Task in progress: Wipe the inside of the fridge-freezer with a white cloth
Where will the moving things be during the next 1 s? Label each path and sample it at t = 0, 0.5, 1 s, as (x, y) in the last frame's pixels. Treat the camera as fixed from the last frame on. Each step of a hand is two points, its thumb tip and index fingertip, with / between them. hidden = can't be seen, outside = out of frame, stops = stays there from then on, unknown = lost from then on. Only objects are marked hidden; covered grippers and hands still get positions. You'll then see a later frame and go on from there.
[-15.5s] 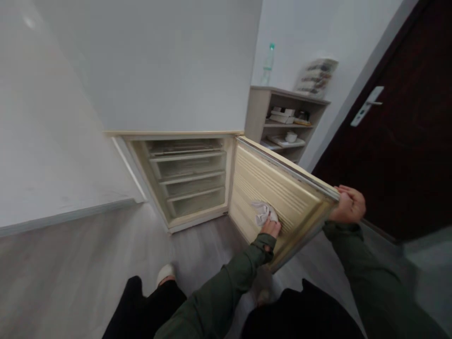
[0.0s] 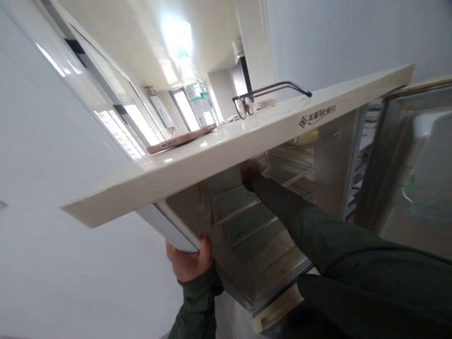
left hand: (204, 233)/(189, 233) (204, 234)/(185, 231) (204, 233)/(182, 227)

